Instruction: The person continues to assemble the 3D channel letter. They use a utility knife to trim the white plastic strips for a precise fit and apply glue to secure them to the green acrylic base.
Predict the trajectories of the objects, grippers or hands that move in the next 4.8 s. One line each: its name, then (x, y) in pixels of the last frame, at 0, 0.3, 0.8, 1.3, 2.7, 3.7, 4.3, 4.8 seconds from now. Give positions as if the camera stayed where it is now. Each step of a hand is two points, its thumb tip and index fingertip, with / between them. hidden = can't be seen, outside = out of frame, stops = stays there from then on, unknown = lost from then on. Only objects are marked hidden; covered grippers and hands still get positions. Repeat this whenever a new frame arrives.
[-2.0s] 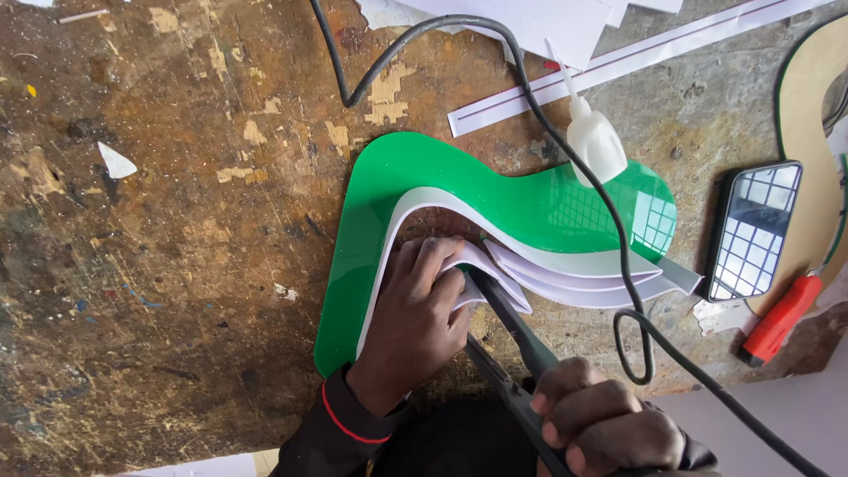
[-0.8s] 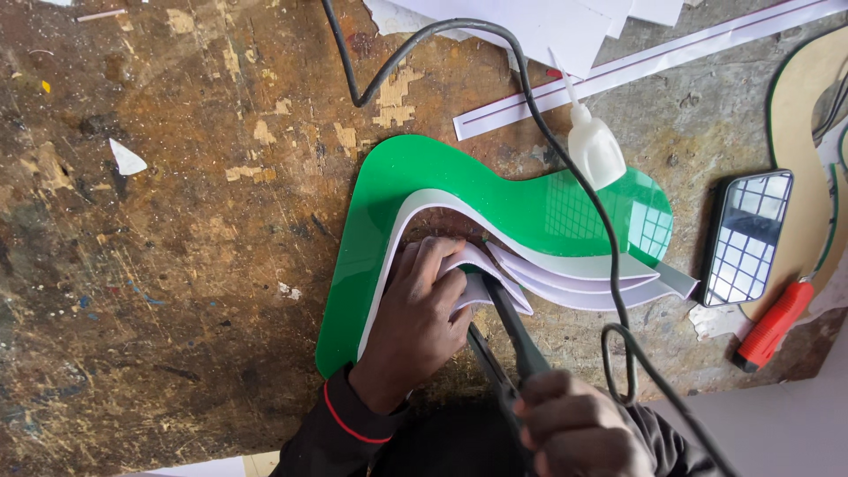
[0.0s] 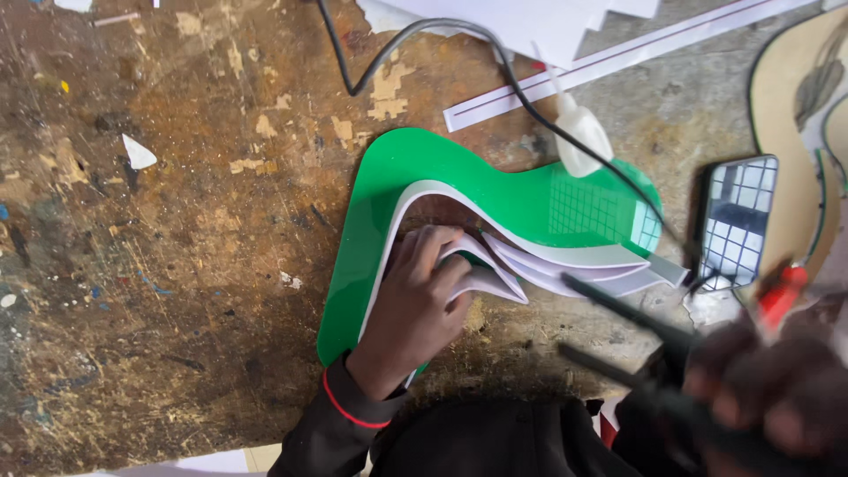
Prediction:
black corded hair straightener: (676, 374) (703, 63) (657, 57) hidden hidden hidden hidden hidden
left hand: (461, 280)/(458, 279) (457, 289)/(470, 286) (456, 285)/(466, 280) (456, 275)/(457, 273) (468, 293)/(479, 261) (463, 288)/(485, 278) (461, 291)/(485, 277) (457, 307)/(479, 273)
right hand: (814, 435)/(781, 423) (615, 109)/(661, 32) (534, 292)/(526, 288) (501, 282)/(510, 294) (504, 280)/(512, 298) (522, 299)/(508, 295) (519, 294)/(505, 292) (523, 297)/(501, 292)

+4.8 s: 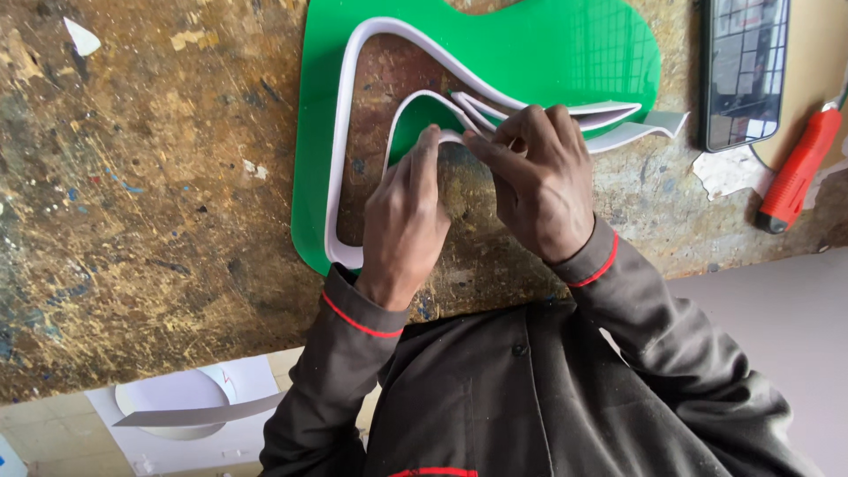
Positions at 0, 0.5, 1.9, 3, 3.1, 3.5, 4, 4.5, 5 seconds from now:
small white glue bottle: outside outside outside outside outside outside outside outside (469, 56)
green acrylic channel letter: (458, 36) (458, 36) (458, 36) (458, 36) (458, 36) (458, 36) (479, 31) (458, 11) outside
left hand: (427, 179)/(439, 126) (431, 165)/(440, 109) (428, 169)/(431, 113) (436, 163)/(437, 111) (435, 165)/(439, 111) (430, 173)/(444, 112) (432, 161)/(438, 117) (439, 163)/(436, 122) (447, 170)/(442, 134)
right hand: (491, 150)/(467, 149) (488, 146)/(464, 141) (476, 140)/(485, 155) (470, 135)/(479, 146) (472, 135)/(479, 146) (474, 133)/(474, 141) (560, 88)/(563, 70) outside (456, 67)/(445, 19)

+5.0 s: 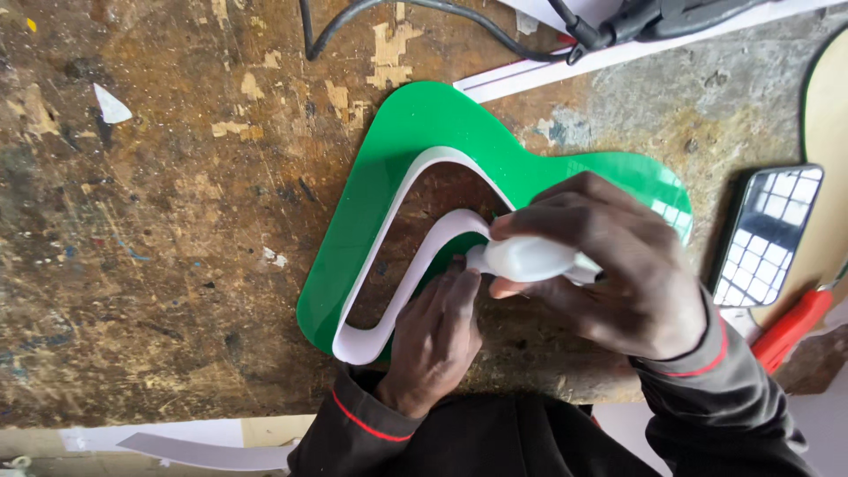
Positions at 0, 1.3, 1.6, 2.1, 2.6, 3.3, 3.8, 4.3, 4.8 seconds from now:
small white glue bottle: (530, 258) (483, 255) (488, 264) (490, 274) (493, 266) (682, 149) (689, 91) stops
green acrylic channel letter: (509, 168) (503, 157) (509, 157) (505, 161) (512, 160) (520, 235) (554, 288) (557, 315) (558, 296)
long white plastic strip: (474, 257) hidden hidden hidden hidden (477, 259) (484, 269) (481, 279) (473, 272)
left hand: (469, 294)/(475, 273) (466, 291)/(475, 281) (466, 290)/(476, 282) (470, 289)/(476, 281) (468, 290)/(474, 277) (461, 280)/(472, 272) (457, 281)/(471, 285) (462, 293)/(472, 285) (436, 309)/(454, 280)
right hand: (515, 269)/(517, 232) (507, 242)/(463, 236) (518, 250)/(467, 240) (523, 265)/(472, 244) (523, 258)/(476, 244) (655, 183)/(691, 131) (680, 241)/(708, 234) (517, 284)/(495, 289) (516, 279)/(488, 282)

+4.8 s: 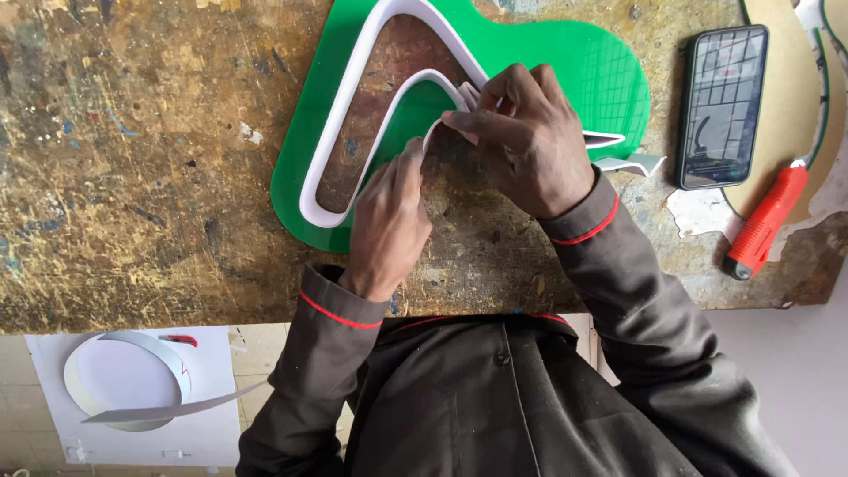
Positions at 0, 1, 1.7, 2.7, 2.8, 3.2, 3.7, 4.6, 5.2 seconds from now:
red utility knife: (767, 220) (767, 220) (767, 220) (767, 220) (767, 220) (767, 220) (761, 203) (586, 138) (525, 123)
green acrylic channel letter: (482, 37) (497, 59) (418, 101) (501, 32) (505, 35) (500, 39) (515, 57) (497, 48) (490, 37)
long white plastic strip: (435, 126) (438, 119) (440, 114) (456, 110) (462, 116) (457, 124) (459, 131) (455, 123) (449, 119)
left hand: (407, 187)/(419, 142) (400, 190)/(425, 133) (399, 182)/(420, 130) (406, 171)/(451, 108) (421, 165)/(457, 108) (417, 181)/(455, 126) (415, 183)/(450, 123) (414, 180)/(450, 119) (415, 204)/(443, 123)
right hand: (474, 123)/(445, 121) (468, 117)/(447, 115) (481, 126)/(461, 121) (487, 136)/(469, 125) (491, 147)/(477, 137) (637, 161)/(634, 146) (734, 229)/(800, 220) (578, 175)/(623, 150) (475, 109)/(485, 91)

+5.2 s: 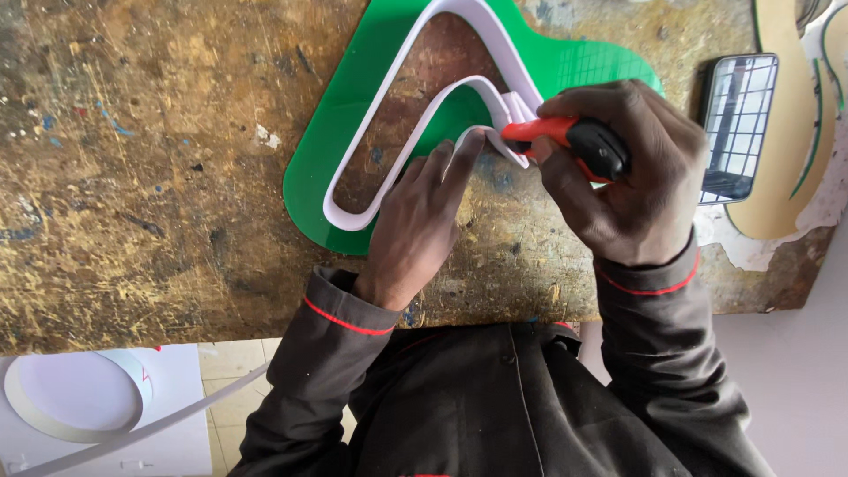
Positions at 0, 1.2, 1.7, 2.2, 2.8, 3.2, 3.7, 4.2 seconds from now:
red utility knife: (563, 140) (595, 137) (598, 140) (603, 140) stops
green acrylic channel letter: (530, 50) (470, 111) (482, 111) stops
long white plastic strip: (480, 130) (494, 131) (501, 132) stops
left hand: (435, 213)/(478, 135) (431, 198)/(479, 128) (440, 190)/(487, 131) (437, 190)/(493, 133) (459, 175)/(498, 134) (451, 184)/(495, 133) (452, 182)/(495, 134) (452, 189)/(493, 136)
right hand: (541, 132)/(552, 115) (562, 118)/(548, 129) (575, 121)/(553, 128) (582, 120)/(563, 128) (584, 120)/(562, 127) (584, 121)/(563, 128) (585, 119)/(565, 128) (585, 115)/(560, 119)

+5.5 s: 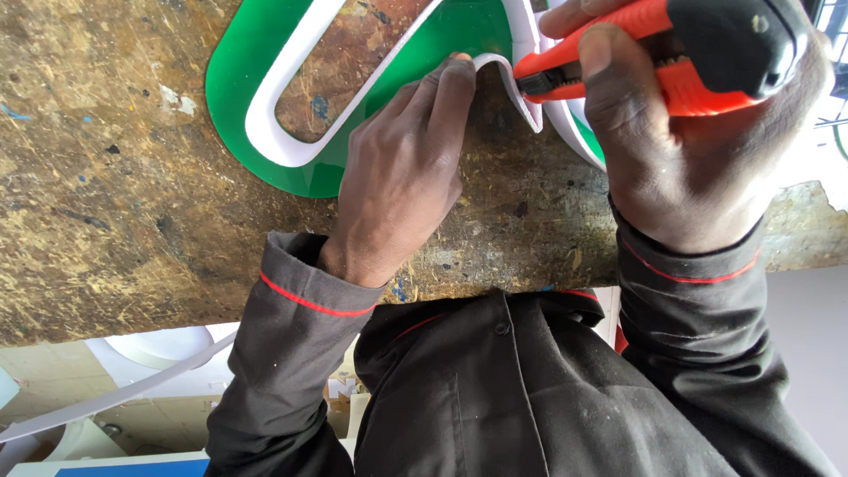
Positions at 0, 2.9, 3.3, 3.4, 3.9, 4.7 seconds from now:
red utility knife: (652, 56) hidden outside outside outside outside
green acrylic channel letter: (466, 27) outside outside (464, 22) (449, 33) (443, 43)
long white plastic strip: (490, 58) (491, 58) (492, 67) (492, 70) (464, 88) (463, 87)
left hand: (449, 129)/(468, 66) (438, 104)/(464, 73) (444, 121)/(467, 77) (441, 121)/(466, 81) (407, 154)/(437, 94) (405, 132)/(431, 114)
right hand: (599, 28)/(566, 49) outside (554, 22)/(535, 59) (514, 43)/(507, 59) (482, 57)/(492, 68) (491, 52)/(482, 75)

